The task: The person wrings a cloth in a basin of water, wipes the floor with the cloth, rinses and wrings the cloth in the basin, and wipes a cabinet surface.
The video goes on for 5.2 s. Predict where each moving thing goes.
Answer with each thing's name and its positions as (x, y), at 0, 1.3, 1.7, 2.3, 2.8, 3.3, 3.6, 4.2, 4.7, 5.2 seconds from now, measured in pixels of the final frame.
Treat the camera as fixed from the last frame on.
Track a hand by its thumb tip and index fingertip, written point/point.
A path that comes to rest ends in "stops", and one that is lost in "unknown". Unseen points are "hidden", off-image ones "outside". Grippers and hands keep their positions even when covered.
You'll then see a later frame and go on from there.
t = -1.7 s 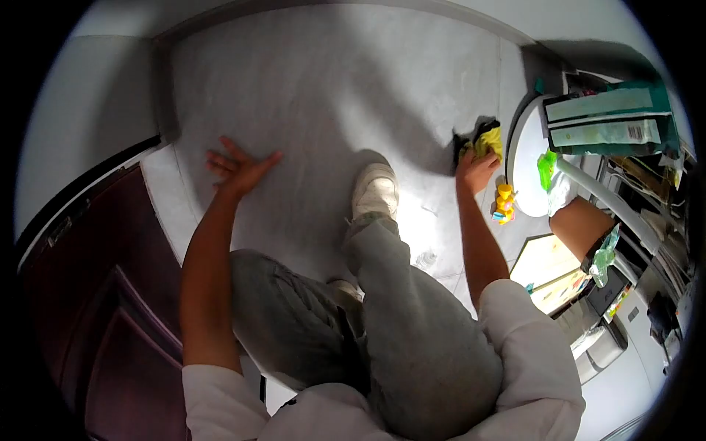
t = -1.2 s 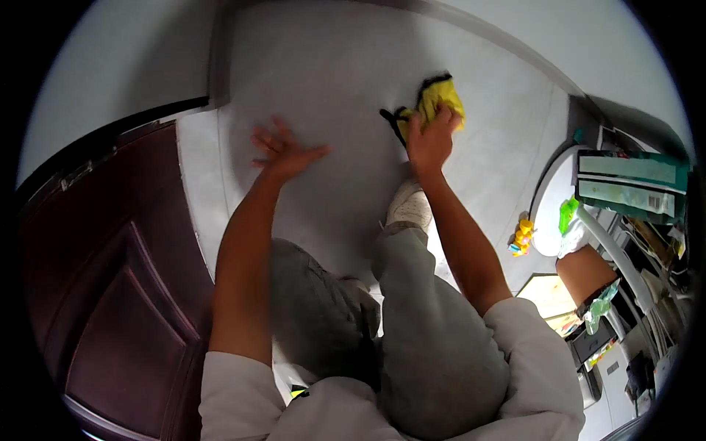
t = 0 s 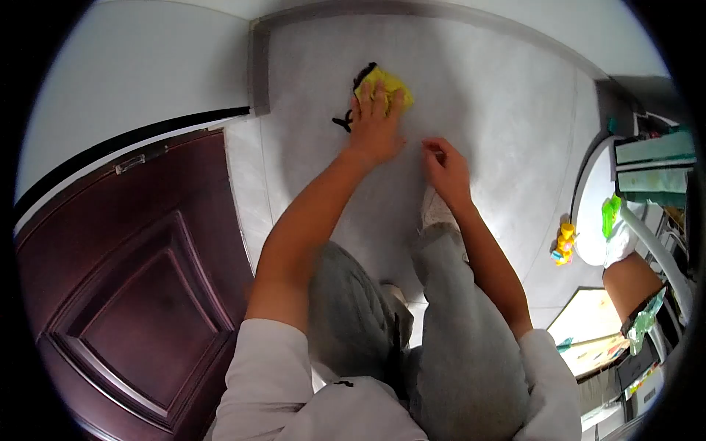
yellow and dark gray cleaning cloth: (381, 92) (360, 90) (387, 142) (429, 123) (357, 53) (295, 95) (329, 50) (467, 110) (320, 137) (284, 151)
left hand: (394, 128)/(398, 89) (371, 93)/(371, 76) (374, 172)/(404, 146) (441, 143)/(438, 108) (373, 42)/(330, 36) (312, 98)/(287, 86) (346, 58)/(332, 40) (468, 128)/(481, 126) (316, 157)/(334, 139) (287, 173)/(291, 140)
right hand: (428, 151)/(427, 142) (429, 173)/(427, 164) (428, 173)/(427, 163) (445, 166)/(444, 153) (451, 166)/(450, 160) (447, 165)/(446, 158) (449, 170)/(448, 161) (443, 172)/(441, 167) (438, 171)/(436, 164) (429, 169)/(427, 164)

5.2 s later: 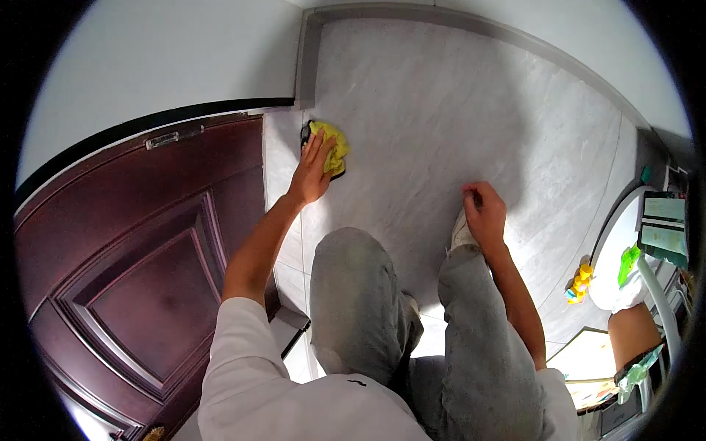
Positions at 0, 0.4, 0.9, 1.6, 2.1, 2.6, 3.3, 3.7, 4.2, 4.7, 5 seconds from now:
yellow and dark gray cleaning cloth: (324, 148) (359, 109) (409, 101) (401, 99) (401, 99) (401, 99) (401, 99) (405, 100) (555, 116) (528, 171) (542, 212)
left hand: (325, 171)/(334, 139) (364, 135)/(376, 100) (422, 121)/(412, 88) (316, 106)/(306, 111) (301, 106)/(298, 118) (300, 117)/(299, 122) (300, 115)/(291, 122) (319, 131)/(304, 127) (390, 172)/(393, 141) (440, 152)/(447, 111) (525, 147)/(550, 111)
right hand: (469, 193)/(468, 188) (469, 192)/(467, 186) (463, 183)/(461, 176) (315, 111)/(311, 97) (300, 102)/(294, 98) (297, 112)/(292, 110) (294, 116)/(299, 114) (363, 122)/(355, 89) (536, 124)/(548, 97) (502, 179)/(521, 153) (526, 212)/(555, 199)

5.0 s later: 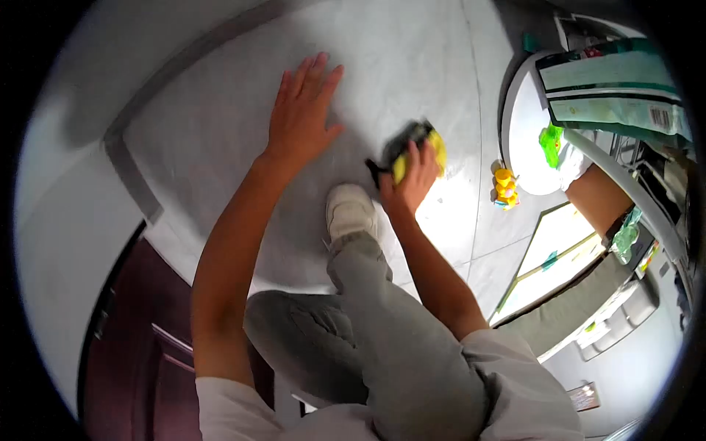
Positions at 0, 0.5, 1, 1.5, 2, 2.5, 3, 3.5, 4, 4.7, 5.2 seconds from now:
yellow and dark gray cleaning cloth: (414, 154) (447, 122) (458, 158) (436, 269) (433, 208) (368, 292) (372, 291) (366, 198) (395, 262) (421, 271) (416, 223)
left hand: (338, 120)/(340, 66) (351, 134)/(367, 51) (345, 133)/(366, 53) (347, 134)/(365, 54) (336, 139)/(390, 84) (346, 175)/(400, 112) (348, 178)/(401, 114) (350, 179)/(403, 114) (347, 177)/(402, 114) (373, 140)/(396, 97) (408, 218)/(431, 173)
right hand: (388, 172)/(412, 143) (425, 116)/(460, 101) (439, 174)/(473, 151) (446, 260)/(451, 273) (414, 223)/(443, 212) (380, 284)/(383, 298) (382, 273)/(388, 296) (342, 230)/(370, 206) (381, 257)/(411, 261) (416, 273)/(443, 283) (419, 244)/(441, 234)

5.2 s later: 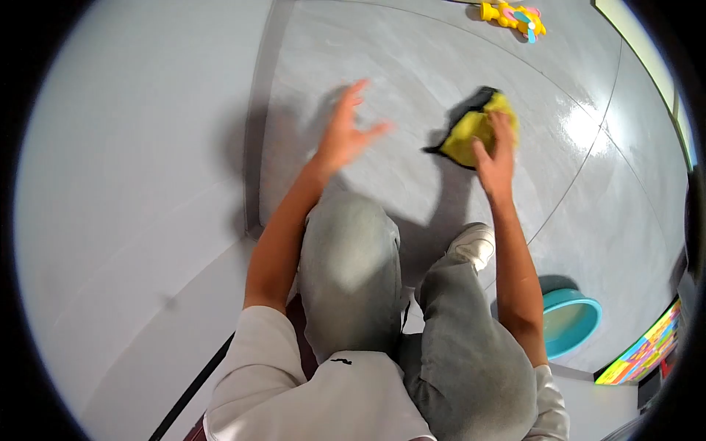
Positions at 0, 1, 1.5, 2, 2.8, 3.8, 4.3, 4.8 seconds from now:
yellow and dark gray cleaning cloth: (478, 129) (360, 134) (540, 187) (587, 203) (611, 193) (573, 325) (540, 313) (537, 312)
left hand: (385, 122)/(366, 79) (371, 141)/(351, 143) (553, 204)/(539, 202) (534, 202)/(557, 205) (511, 157)/(523, 137) (642, 282)/(645, 260) (635, 292)/(638, 276) (586, 328)/(589, 329)
right hand: (475, 141)/(494, 113) (536, 202)/(535, 194) (561, 222)/(565, 214) (561, 188)/(594, 187) (594, 180)/(610, 175) (578, 327)/(575, 335) (549, 296)/(541, 304) (549, 292)/(540, 302)

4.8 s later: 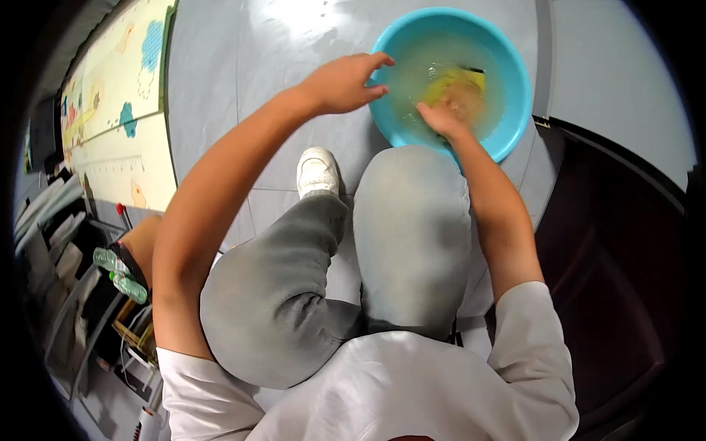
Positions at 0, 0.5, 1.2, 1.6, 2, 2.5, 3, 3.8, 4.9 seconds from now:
yellow and dark gray cleaning cloth: (456, 94) (460, 104) (454, 93) (444, 93) (448, 98) (479, 92) (500, 100) (489, 96) (525, 73)
left hand: (384, 87)/(389, 63) (418, 103)/(424, 82) (415, 121)/(421, 102) (414, 103)/(422, 80) (428, 105)/(437, 60) (452, 122)/(462, 47) (481, 85)/(473, 78) (560, 77)/(536, 77) (488, 103)/(505, 73)
right hand: (415, 105)/(445, 89) (468, 93)/(481, 89) (422, 112)/(440, 72) (430, 97)/(448, 68) (465, 90)/(474, 88) (499, 71)/(499, 77) (526, 72)/(524, 80) (549, 88)/(543, 62) (581, 49)/(563, 25)

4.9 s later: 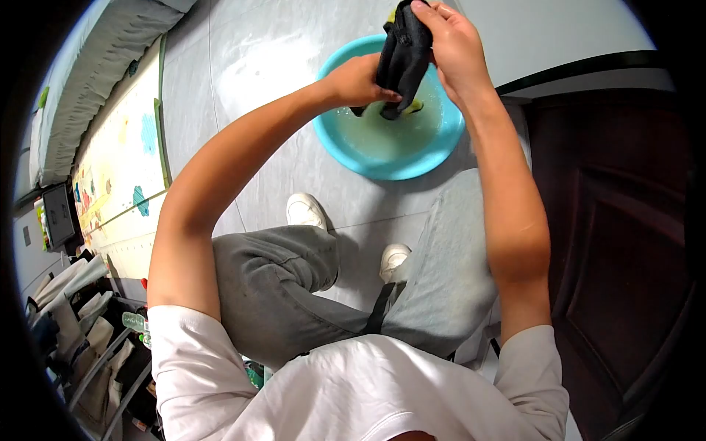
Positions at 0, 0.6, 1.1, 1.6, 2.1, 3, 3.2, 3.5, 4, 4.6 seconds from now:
yellow and dark gray cleaning cloth: (404, 58) (384, 106) (391, 108) (383, 112) (388, 94) (415, 62) (405, 61) (412, 70) (422, 73) (420, 51)
left hand: (397, 99)/(404, 68) (365, 108)/(371, 90) (374, 121)/(383, 92) (357, 111)/(364, 110) (373, 109)/(370, 60) (394, 85)/(408, 76) (401, 64)/(416, 63) (402, 97)/(409, 86) (438, 82)/(430, 85) (423, 19)/(425, 33)
right hand: (411, 9)/(404, 1) (378, 114)/(386, 95) (382, 124)/(394, 101) (393, 115)/(397, 108) (394, 60)/(396, 60) (424, 53)/(431, 29) (419, 70)/(431, 25) (440, 68)/(433, 52) (442, 52)/(459, 52) (421, 80)/(429, 65)

